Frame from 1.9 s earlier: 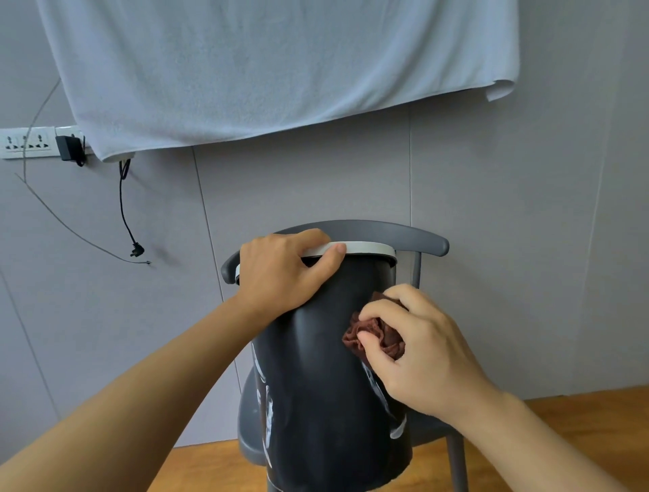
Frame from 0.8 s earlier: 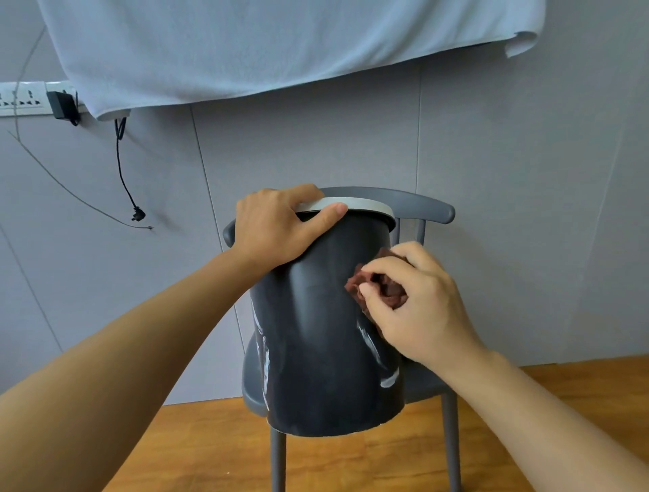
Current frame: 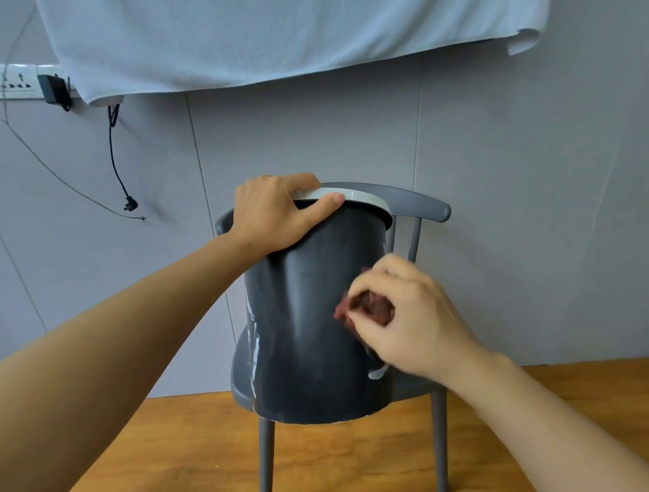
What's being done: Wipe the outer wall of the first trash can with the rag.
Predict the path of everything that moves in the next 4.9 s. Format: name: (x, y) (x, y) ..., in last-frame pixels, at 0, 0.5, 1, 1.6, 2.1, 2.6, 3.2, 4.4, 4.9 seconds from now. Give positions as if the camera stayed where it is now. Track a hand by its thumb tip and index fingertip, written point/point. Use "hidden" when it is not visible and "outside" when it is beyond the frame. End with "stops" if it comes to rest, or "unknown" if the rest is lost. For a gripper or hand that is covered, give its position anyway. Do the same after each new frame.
black trash can with deer print: (315, 307) (317, 304) (315, 303) (307, 303) (304, 303) (299, 300) (295, 304) (287, 302) (288, 299)
reddish-brown rag: (365, 308) (377, 344) (376, 347) (377, 311) (377, 313) (373, 372) (350, 363) (334, 384) (332, 367)
left hand: (335, 189)/(310, 199) (337, 189)/(314, 197) (330, 188)/(307, 200) (313, 189)/(292, 202) (303, 186)/(284, 200) (292, 188)/(260, 206) (330, 191)/(281, 203) (319, 186)/(267, 201) (319, 186)/(267, 199)
right hand: (346, 316)/(348, 300) (364, 354)/(361, 338) (364, 357)/(362, 341) (364, 311)/(365, 300) (362, 312)/(362, 302) (360, 388)/(356, 369) (338, 370)/(335, 351) (320, 394)/(316, 377) (316, 380)/(314, 365)

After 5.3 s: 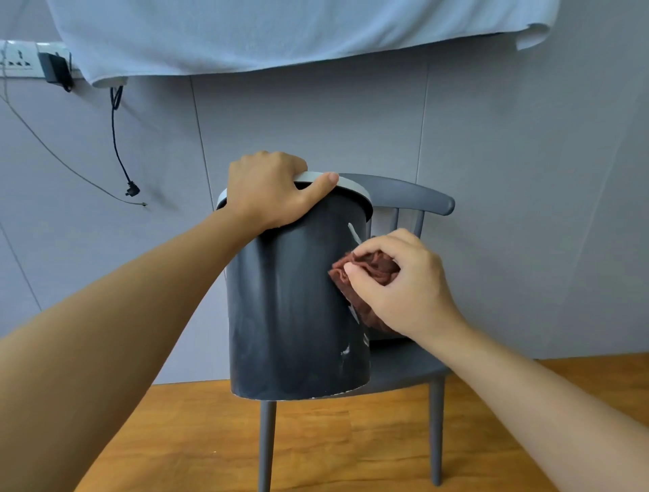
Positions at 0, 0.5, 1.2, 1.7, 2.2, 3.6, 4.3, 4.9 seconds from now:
black trash can with deer print: (297, 287) (291, 288) (292, 291) (291, 286) (296, 287) (280, 279) (289, 287) (320, 301)
reddish-brown rag: (365, 281) (359, 280) (336, 229) (324, 251) (328, 262) (365, 363) (387, 306) (389, 208)
left hand: (331, 171)/(279, 187) (314, 170)/(262, 186) (315, 170)/(263, 189) (313, 169)/(262, 184) (323, 171)/(271, 185) (273, 167)/(273, 179) (308, 162)/(272, 187) (332, 170)/(293, 192)
right hand: (350, 267)/(354, 256) (346, 288)/(358, 256) (328, 231)/(336, 210) (316, 254)/(321, 237) (320, 266)/(321, 246) (353, 369)/(355, 366) (375, 304)/(377, 285) (383, 199)/(393, 192)

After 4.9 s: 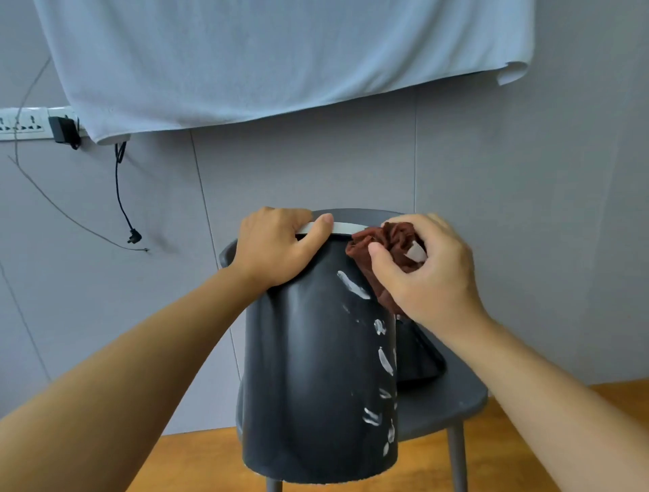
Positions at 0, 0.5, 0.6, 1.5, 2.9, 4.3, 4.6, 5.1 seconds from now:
black trash can with deer print: (319, 353) (314, 353) (313, 354) (301, 349) (298, 339) (298, 346) (300, 345) (327, 345)
reddish-brown rag: (384, 253) (353, 268) (353, 264) (339, 343) (365, 422) (353, 375) (341, 385) (417, 317)
left hand: (325, 217)/(286, 240) (314, 214)/(279, 242) (313, 214)/(277, 242) (295, 214)/(260, 241) (299, 223)/(251, 243) (283, 229)/(236, 248) (341, 210)/(307, 224) (350, 219)/(297, 234)
right hand: (377, 244)/(387, 236) (346, 278)/(347, 262) (345, 269)/(350, 253) (329, 351)/(327, 341) (347, 431)/(357, 419) (338, 385)/(342, 363) (329, 400)/(330, 375) (404, 304)/(412, 301)

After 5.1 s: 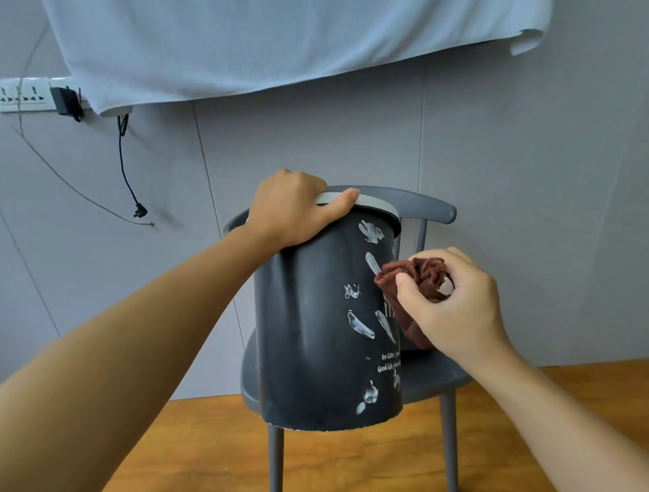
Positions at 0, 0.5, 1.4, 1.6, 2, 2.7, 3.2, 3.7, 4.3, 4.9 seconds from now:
black trash can with deer print: (327, 312) (319, 318) (318, 321) (314, 320) (312, 320) (315, 314) (315, 314) (315, 312) stops
reddish-brown rag: (414, 287) (355, 230) (373, 228) (377, 232) (349, 246) (352, 279) (359, 313) (372, 369) (381, 370) (374, 415)
left hand: (351, 191)/(299, 206) (319, 186)/(286, 210) (324, 186)/(290, 213) (314, 187)/(281, 214) (315, 187)/(282, 213) (332, 191)/(288, 212) (329, 192)/(282, 213) (330, 192)/(284, 214) (328, 191)/(281, 209) (322, 192)/(273, 210)
right hand: (402, 276)/(409, 272) (347, 235)/(358, 215) (365, 231)/(380, 231) (368, 234)/(376, 230) (338, 254)/(341, 243) (338, 284)/(339, 274) (343, 324)/(348, 313) (355, 377)/(363, 368) (363, 378)/(364, 368) (359, 421)/(360, 416)

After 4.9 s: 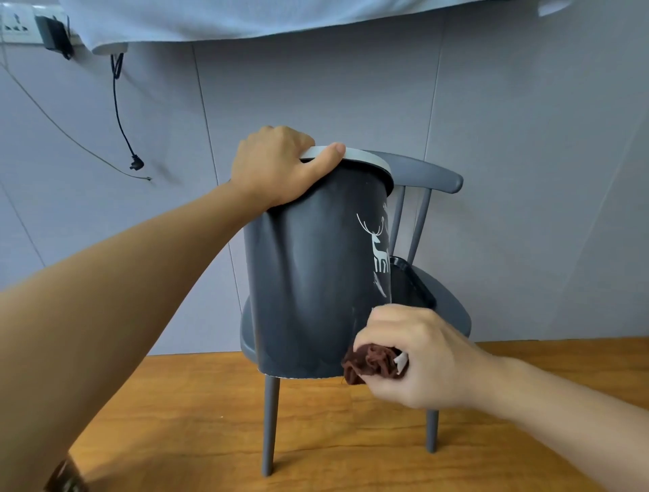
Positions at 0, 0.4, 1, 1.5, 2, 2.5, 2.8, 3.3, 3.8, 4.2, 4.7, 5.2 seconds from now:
reddish-brown rag: (373, 363) (392, 306) (366, 261) (353, 260) (357, 300) (361, 360) (354, 330) (351, 234) (360, 256) (355, 369) (342, 210) (374, 311)
right hand: (359, 368)/(360, 363) (375, 300)/(377, 290) (360, 277)/(366, 234) (341, 272)/(364, 225) (354, 312)/(355, 277) (357, 367)/(352, 343) (350, 336)/(349, 311) (339, 246)/(347, 209) (353, 264)/(358, 222) (354, 383)/(342, 348) (332, 225)/(350, 177) (360, 317)/(367, 288)

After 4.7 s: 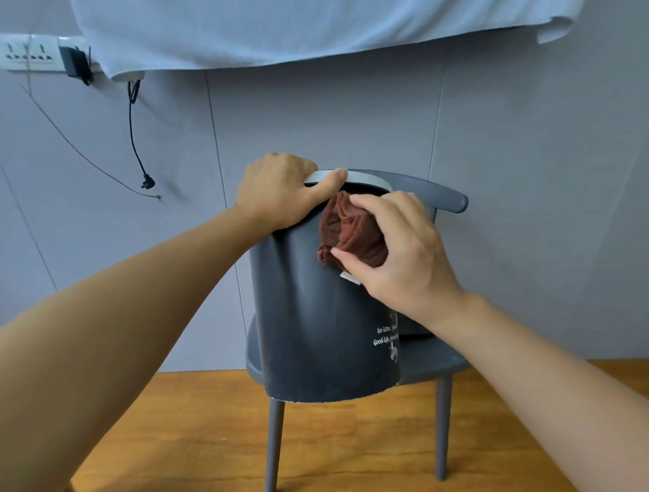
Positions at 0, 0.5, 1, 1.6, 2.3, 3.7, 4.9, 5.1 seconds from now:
reddish-brown rag: (351, 233) (383, 334) (364, 294) (374, 286) (386, 234) (374, 241) (366, 286) (360, 313)
left hand: (340, 171)/(289, 188) (336, 169)/(286, 187) (326, 169)/(321, 176) (344, 157)/(307, 183) (329, 158)/(294, 189) (364, 165)/(318, 182) (369, 167)/(326, 182) (367, 170)/(325, 182)
right hand: (341, 248)/(358, 202) (369, 341)/(376, 311) (353, 305)/(373, 265) (359, 306)/(374, 261) (375, 236)/(388, 215) (364, 243)/(372, 217) (354, 295)/(355, 268) (350, 317)/(350, 298)

